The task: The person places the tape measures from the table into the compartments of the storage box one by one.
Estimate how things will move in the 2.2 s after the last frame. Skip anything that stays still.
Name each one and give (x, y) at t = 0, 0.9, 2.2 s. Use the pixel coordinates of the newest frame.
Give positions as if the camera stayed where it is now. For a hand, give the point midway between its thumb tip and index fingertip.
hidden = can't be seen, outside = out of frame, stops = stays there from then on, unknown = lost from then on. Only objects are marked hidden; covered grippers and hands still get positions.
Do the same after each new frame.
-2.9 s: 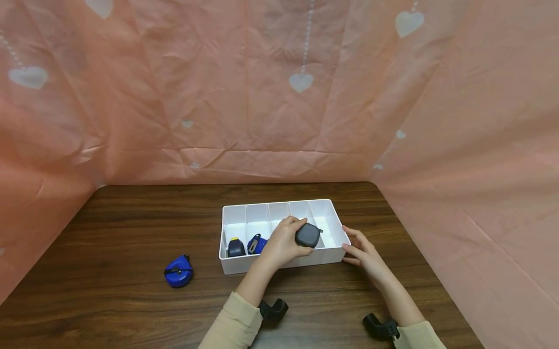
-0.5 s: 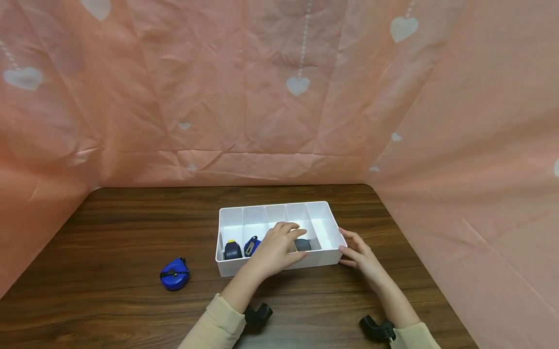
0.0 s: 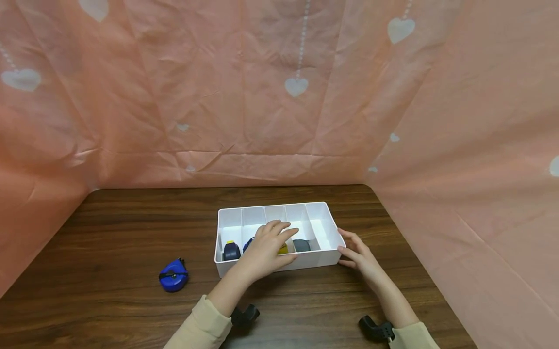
left hand: (303, 243) (287, 243) unknown

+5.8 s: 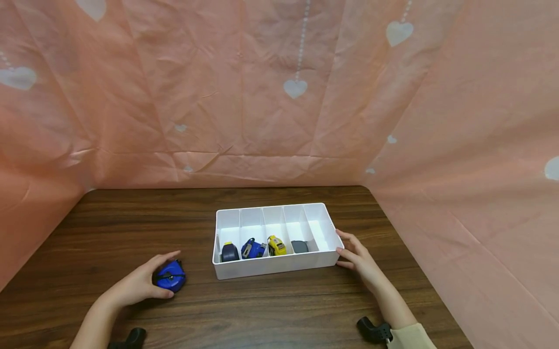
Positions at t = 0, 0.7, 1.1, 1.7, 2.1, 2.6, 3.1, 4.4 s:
round blue tape measure with black strap: (171, 277) (171, 277) (170, 277) (169, 272) (170, 266) (173, 258) (179, 254) hidden
left hand: (183, 272) (182, 276) (181, 275) (181, 269) (181, 264) (184, 258) (190, 253) unknown

